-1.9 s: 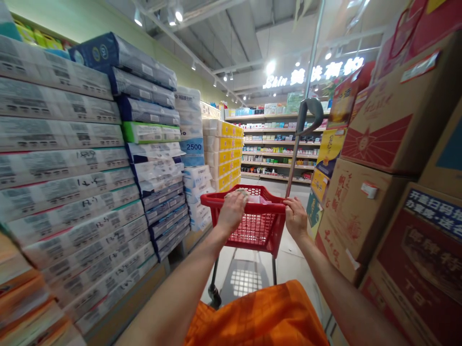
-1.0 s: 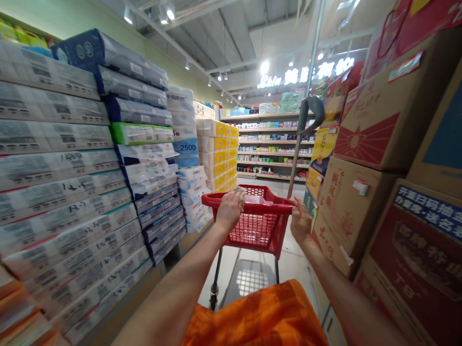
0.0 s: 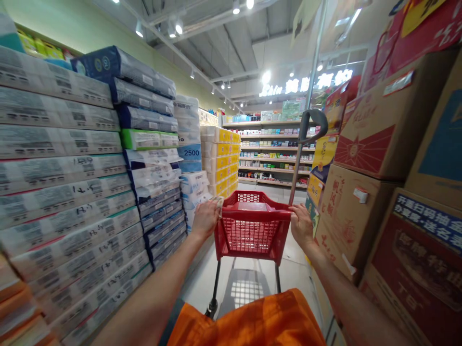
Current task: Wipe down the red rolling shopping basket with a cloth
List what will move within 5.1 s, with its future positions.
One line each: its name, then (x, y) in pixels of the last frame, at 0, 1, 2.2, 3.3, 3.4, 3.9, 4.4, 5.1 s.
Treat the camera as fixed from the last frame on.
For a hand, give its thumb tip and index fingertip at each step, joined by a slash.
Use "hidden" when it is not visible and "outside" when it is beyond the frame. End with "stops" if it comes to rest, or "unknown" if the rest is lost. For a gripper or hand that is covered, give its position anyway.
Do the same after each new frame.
small whitish cloth: (218, 202) (240, 199) (239, 207) (262, 205) (281, 205) (279, 206) (277, 206) (261, 206)
left hand: (222, 207)/(223, 202) (241, 207)/(243, 200) (231, 221)/(228, 206) (228, 217)/(226, 207) (229, 217)/(227, 207) (230, 217)/(228, 208) (231, 217)/(228, 208) (235, 217)/(231, 208)
right hand: (294, 213)/(287, 209) (287, 211)/(280, 208) (238, 213)/(235, 206) (269, 213)/(264, 204) (280, 210)/(276, 202) (277, 211)/(272, 202) (276, 210)/(271, 201) (266, 211)/(261, 202)

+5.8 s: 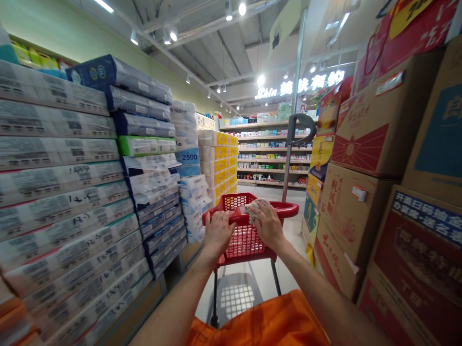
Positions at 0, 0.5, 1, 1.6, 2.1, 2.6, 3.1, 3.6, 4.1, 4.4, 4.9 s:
red rolling shopping basket: (244, 233) (244, 232) (245, 228) (238, 230) (236, 239) (239, 238) (235, 238) (236, 235) (230, 237) stops
small whitish cloth: (251, 210) (260, 208) (280, 201) (277, 210) (272, 216) (269, 217) (257, 220) (205, 237) (176, 256) (174, 271) (193, 269)
left hand: (235, 222)/(231, 212) (229, 221)/(222, 214) (257, 233)/(256, 217) (265, 239)/(262, 219) (248, 249)/(246, 226) (228, 253)/(227, 233) (206, 257)/(203, 237) (182, 271)/(178, 249) (177, 258)/(180, 254) (177, 274)/(181, 270) (164, 284)/(167, 271)
right hand: (260, 217)/(253, 207) (264, 215)/(257, 206) (284, 206)/(276, 200) (284, 215)/(276, 211) (280, 222)/(272, 216) (273, 224)/(266, 217) (258, 223)/(253, 220) (209, 243)/(202, 237) (180, 261)/(169, 258) (179, 285)/(168, 274) (188, 282)/(184, 281)

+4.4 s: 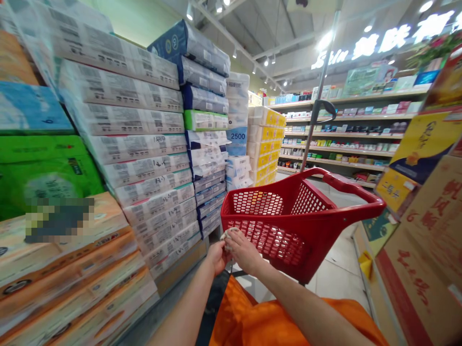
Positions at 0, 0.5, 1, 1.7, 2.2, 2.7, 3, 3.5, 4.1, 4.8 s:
small whitish cloth: (227, 236) (240, 239) (257, 233) (290, 236) (306, 241) (324, 241) (361, 211) (324, 219) (287, 241) (243, 215)
left hand: (229, 240)/(233, 237) (218, 245)/(219, 234) (235, 251)/(236, 234) (267, 250)/(268, 232) (281, 249)/(284, 230) (298, 251)/(303, 231) (303, 253)/(306, 233) (286, 248)/(289, 229) (261, 246)/(263, 225) (225, 248)/(226, 228)
right hand: (231, 249)/(223, 238) (236, 249)/(232, 247) (256, 246)/(248, 240) (287, 247)/(279, 237) (306, 249)/(295, 241) (333, 252)/(317, 239) (364, 226)/(353, 210) (326, 233)/(313, 221) (281, 250)/(273, 241) (242, 233)/(234, 225)

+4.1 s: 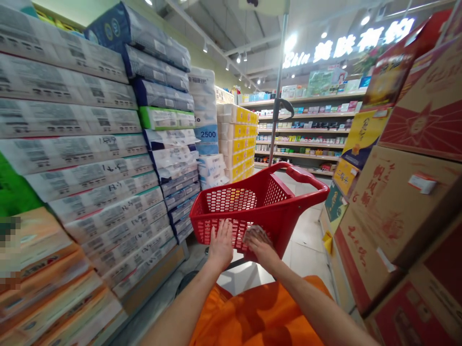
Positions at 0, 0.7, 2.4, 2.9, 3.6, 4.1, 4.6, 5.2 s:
small whitish cloth: (255, 235) (211, 215) (246, 220) (256, 213) (296, 224) (299, 204) (275, 200) (270, 207)
left hand: (229, 243)/(232, 223) (193, 251)/(195, 231) unknown
right hand: (250, 244)/(242, 236) (211, 234)/(202, 227) (250, 234)/(239, 226) (261, 229)/(250, 220) (303, 232)/(290, 220) (306, 216)/(295, 206) (277, 206)/(271, 202) (272, 212)/(265, 207)

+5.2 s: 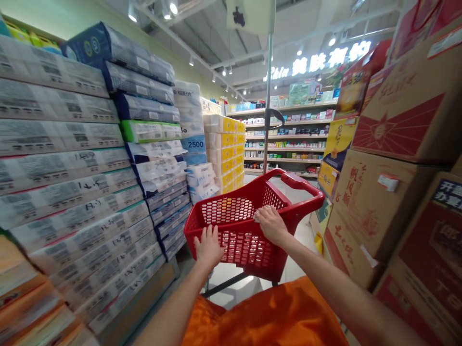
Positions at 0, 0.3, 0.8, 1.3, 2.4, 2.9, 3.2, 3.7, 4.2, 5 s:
red rolling shopping basket: (245, 228) (251, 227) (252, 222) (252, 224) (254, 224) (251, 226) (250, 226) (248, 227) stops
small whitish cloth: (259, 214) (276, 209) (266, 210) (251, 219) (222, 224) (237, 221) (218, 224) (232, 224) (221, 226) (224, 227)
left hand: (217, 247)/(216, 226) (223, 247)/(221, 226) (227, 245)/(225, 225) (251, 222)/(249, 216) (216, 231)/(220, 222) (234, 228)/(235, 219) (214, 230)/(217, 221) (223, 231)/(227, 221) (216, 233)/(219, 223) (222, 233)/(226, 222)
right hand: (261, 220)/(255, 214) (277, 217)/(271, 208) (265, 220)/(261, 210) (256, 212)/(255, 203) (264, 221)/(260, 213) (278, 216)/(273, 209) (277, 217)/(272, 210) stops

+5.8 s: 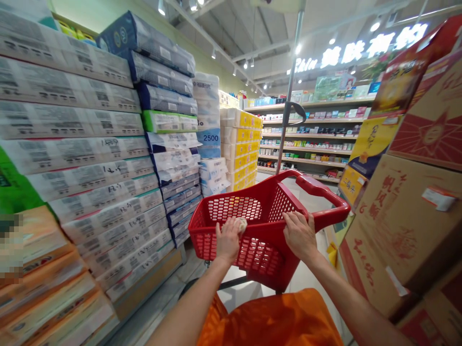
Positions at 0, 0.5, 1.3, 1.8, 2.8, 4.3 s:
small whitish cloth: (240, 225) (231, 225) (229, 224) (225, 230) (327, 212) (335, 205)
left hand: (234, 232)/(239, 222) (225, 233)/(231, 222) (225, 232)/(230, 220) (221, 244)/(219, 223) (228, 240)/(223, 222) (236, 240)/(228, 221)
right hand: (287, 224)/(282, 214) (287, 223)/(282, 214) (286, 223)/(283, 213) (223, 235)/(222, 225) (325, 216)/(320, 205) (333, 211)/(328, 201)

